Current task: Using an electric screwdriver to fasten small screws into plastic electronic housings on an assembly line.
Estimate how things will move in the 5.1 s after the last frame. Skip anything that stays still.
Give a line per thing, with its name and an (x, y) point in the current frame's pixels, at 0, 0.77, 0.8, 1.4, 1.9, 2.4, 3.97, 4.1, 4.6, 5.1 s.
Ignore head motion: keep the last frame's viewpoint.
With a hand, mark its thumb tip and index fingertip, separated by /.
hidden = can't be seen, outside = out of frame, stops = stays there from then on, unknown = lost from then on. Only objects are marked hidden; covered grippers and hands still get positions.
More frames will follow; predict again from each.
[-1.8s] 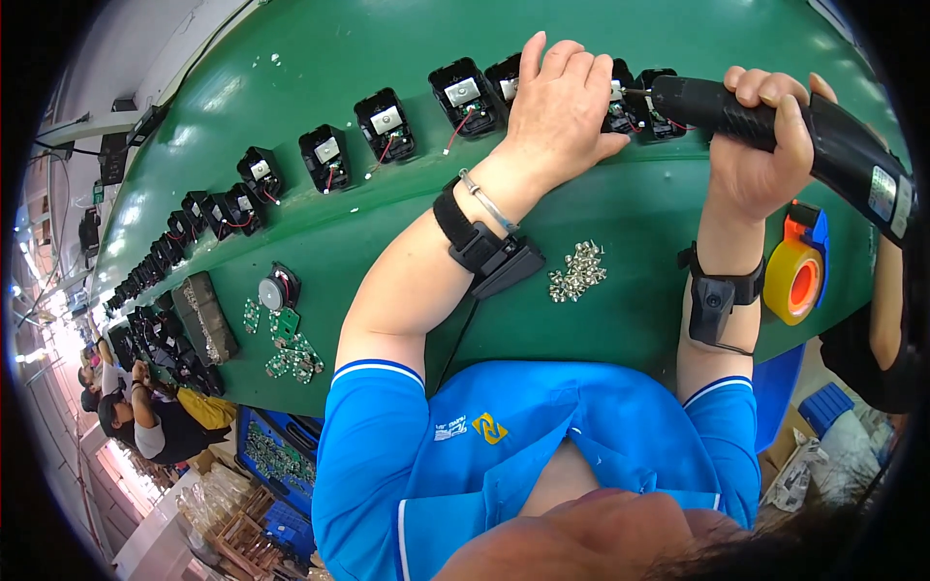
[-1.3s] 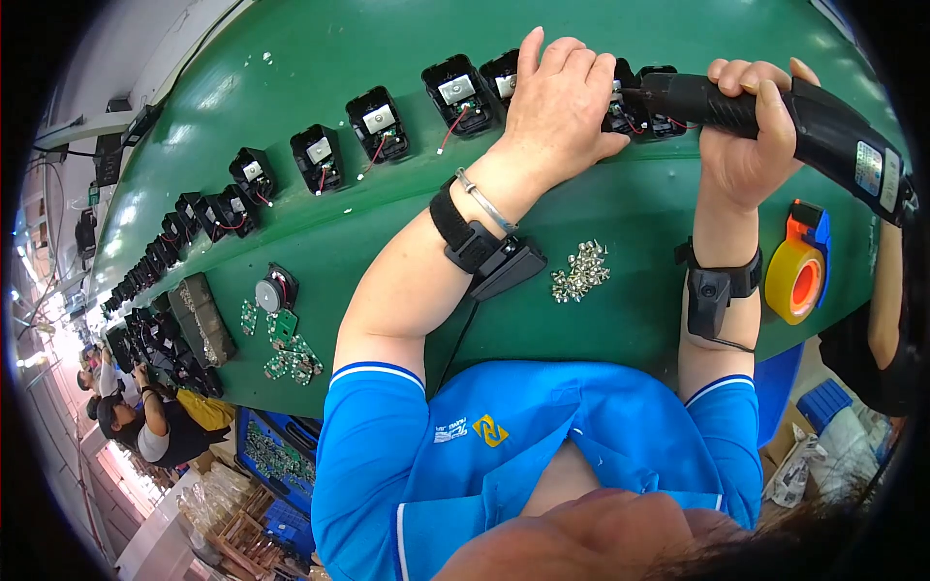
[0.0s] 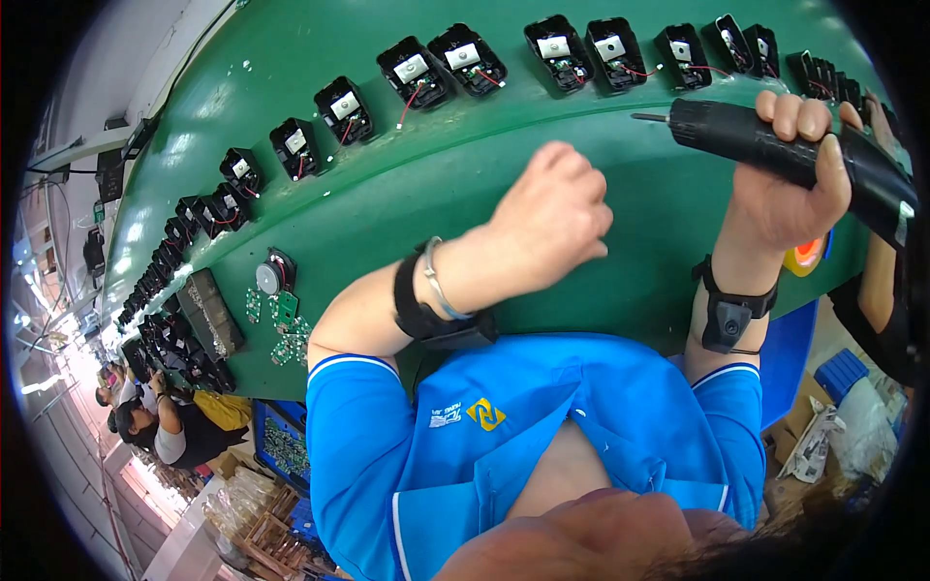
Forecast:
black electric screwdriver: (799, 153) (812, 180) (813, 180) (802, 179) (806, 175) (806, 104) (770, 79) (812, 107) (850, 166) (847, 193)
small silver screw: hidden (630, 134) (632, 133) (634, 128) (641, 132) (641, 61) hidden hidden hidden hidden
left hand: (593, 240)/(592, 218) (618, 129)/(623, 136) (618, 125)/(625, 134) (617, 103)/(629, 139) (638, 113)/(642, 137) (622, 98)/(609, 20) (617, 94)/(612, 31) (618, 95)/(612, 32) (649, 227)/(649, 219) (677, 131)/(676, 111)

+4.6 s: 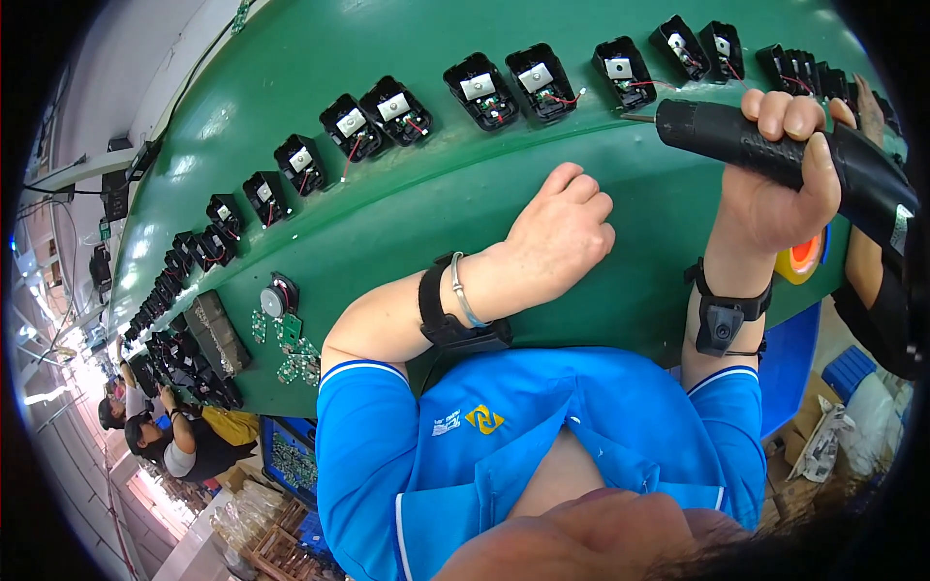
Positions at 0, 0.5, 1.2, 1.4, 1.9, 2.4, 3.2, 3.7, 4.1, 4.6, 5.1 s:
black electric screwdriver: (796, 153) (795, 186) (787, 193) (793, 194) (799, 187) (810, 178) (796, 101) (792, 100) (770, 93) (829, 158) (832, 179)
small silver screw: hidden (607, 160) (617, 158) (622, 158) (632, 162) (654, 128) (643, 71) hidden hidden hidden hidden
left hand: (589, 247)/(589, 239) (593, 149)/(594, 127) (608, 151)/(614, 135) (609, 148)/(613, 127) (622, 155)/(630, 144) (616, 130)/(611, 84) (641, 114)/(629, 47) (640, 112)/(627, 46) (631, 111)/(620, 56) (645, 170)/(659, 118) (637, 245)/(635, 241)
right hand: (820, 156)/(838, 104) (868, 241)/(880, 171) (857, 247)/(871, 157) (861, 250)/(876, 160) (857, 230)/(862, 144) (865, 211)/(880, 156) (788, 76)/(808, 52) (782, 77)/(802, 50) (743, 68)/(773, 45) (858, 161)/(873, 121) (873, 204)/(885, 146)

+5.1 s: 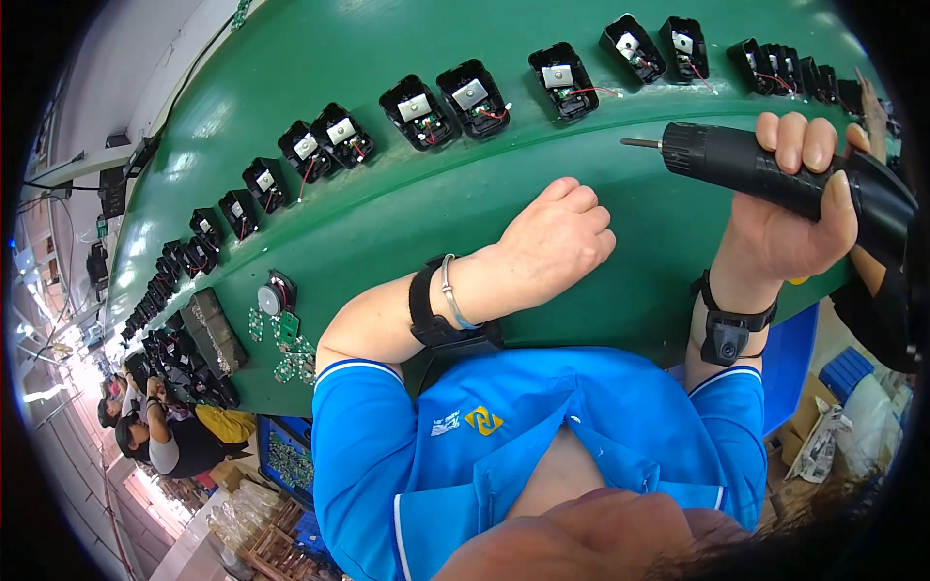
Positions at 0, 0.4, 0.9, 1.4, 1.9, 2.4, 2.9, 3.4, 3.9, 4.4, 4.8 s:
black electric screwdriver: (788, 171) (807, 192) (806, 209) (800, 214) (809, 209) (848, 205) (850, 199) (821, 105) (805, 87) (796, 83) (780, 76)
black plastic housing with metal plate: (634, 48) (634, 48) (634, 48) (634, 48) (634, 48) (634, 48) (634, 48) (629, 55) (640, 65) (633, 66) (627, 67)
small silver screw: hidden (615, 190) (615, 169) (625, 176) (639, 181) (706, 140) (712, 137) (670, 64) hidden hidden hidden
left hand: (583, 251)/(582, 247) (610, 208)/(607, 194) (605, 178)/(610, 165) (613, 168)/(622, 173) (632, 174)/(630, 188) (649, 157)/(649, 119) (640, 195)/(649, 156) (638, 93)/(621, 12) (633, 100)/(642, 11) unknown
right hand: (842, 197)/(857, 127) (871, 238)/(888, 165) (870, 269)/(888, 183) (866, 277)/(884, 185) (869, 262)/(882, 170) unknown

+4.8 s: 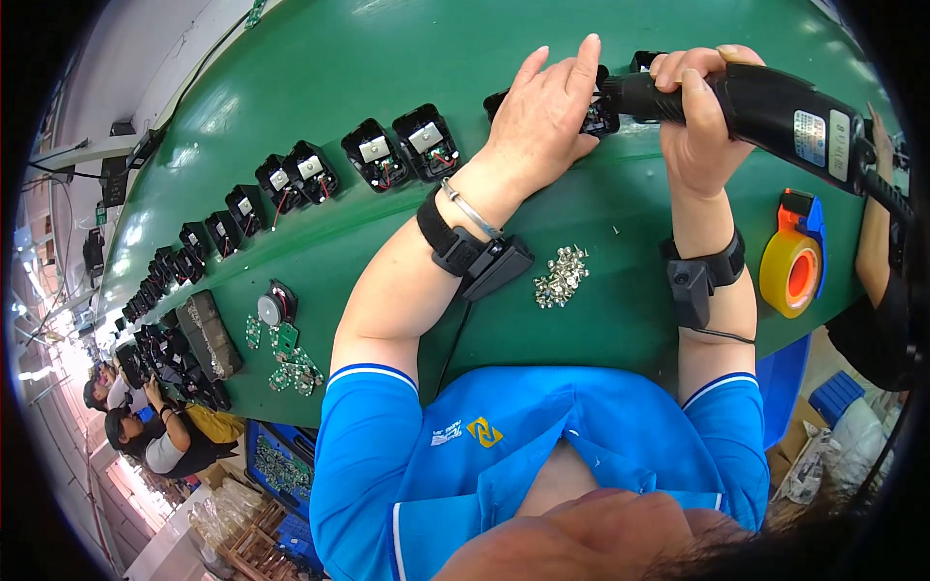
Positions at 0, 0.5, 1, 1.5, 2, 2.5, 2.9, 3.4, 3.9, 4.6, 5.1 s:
black electric screwdriver: (741, 102) (767, 117) (821, 188) (840, 208) (840, 208) (840, 238) (845, 240) (846, 246) (828, 126) stops
black plastic housing with metal plate: (647, 62) (647, 62) (647, 62) (647, 62) (647, 62) (647, 62) (647, 62) (647, 62) (663, 88) (676, 93) (686, 97)
small silver screw: hidden hidden hidden (647, 225) (658, 199) (673, 174) (685, 172) (697, 177) (697, 82) hidden hidden
left hand: (588, 135)/(595, 42) (584, 131)/(592, 53) (620, 234)/(620, 226) (638, 233)/(644, 217) (652, 205)/(653, 194) (664, 160)/(671, 166) (676, 160)/(683, 168) (694, 164)/(697, 178) (651, 119)/(658, 54) unknown
right hand: (690, 80)/(725, 47) (759, 92)/(790, 57) (837, 182)/(850, 130) (874, 217)/(890, 168) (878, 224)/(891, 171) (875, 265)/(898, 204) unknown

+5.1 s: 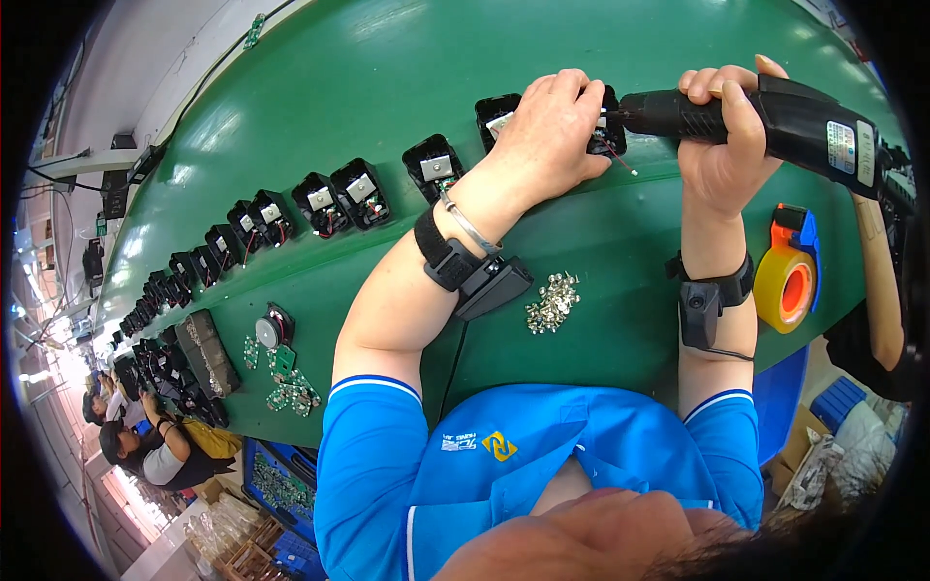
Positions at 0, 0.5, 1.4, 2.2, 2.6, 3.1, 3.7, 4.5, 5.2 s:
black electric screwdriver: (753, 121) (741, 118) (807, 210) (841, 245) (837, 244) (842, 245) (851, 170) (826, 155) (807, 157)
black plastic housing with metal plate: (659, 115) (659, 115) (659, 115) (659, 115) (659, 115) (659, 115) (688, 107) (687, 131) (678, 135)
small silver screw: hidden hidden hidden (682, 204) (685, 209) (694, 211) (728, 123) hidden hidden
left hand: (598, 155)/(597, 97) (595, 156)/(598, 91) (608, 306)/(603, 290) (667, 197)/(669, 170) (676, 203)/(678, 177) (686, 205)/(692, 189) (693, 143)/(674, 87) (674, 162)/(686, 98) (665, 161)/(666, 111)
right hand: (733, 94)/(756, 56) (721, 92)/(743, 59) (836, 201)/(844, 148) (893, 289)/(902, 221) (890, 281)/(899, 207) (888, 281)/(899, 205) (856, 156)/(870, 131) (815, 131)/(833, 105) (762, 132)/(794, 105)

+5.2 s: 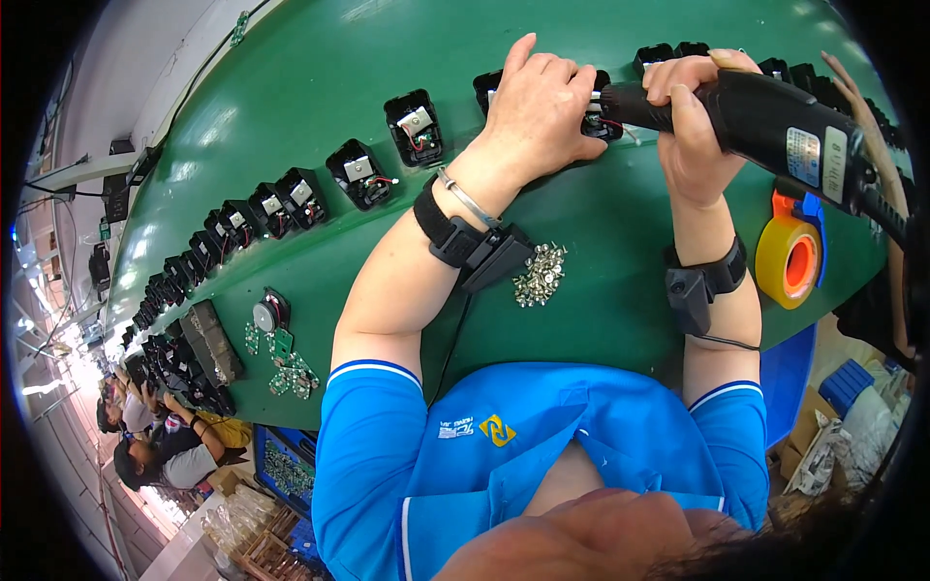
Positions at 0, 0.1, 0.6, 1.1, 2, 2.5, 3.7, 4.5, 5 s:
black electric screwdriver: (741, 116) (746, 108) (796, 184) (817, 194) (834, 233) (833, 234) (836, 120) (827, 109) (816, 109)
small silver screw: hidden hidden hidden hidden (661, 195) (669, 195) (701, 72) hidden hidden
left hand: (594, 135)/(588, 82) (593, 137)/(585, 85) (567, 289)/(562, 278) (569, 284)/(569, 276) (648, 184)/(648, 156) (661, 191)/(663, 171) (672, 114)/(665, 45) (679, 110)/(672, 49) (669, 109)/(668, 51)
right hand: (679, 92)/(716, 53) (683, 79)/(716, 37) (834, 190)/(843, 121) (877, 215)/(887, 155) (892, 283)/(900, 204) unknown

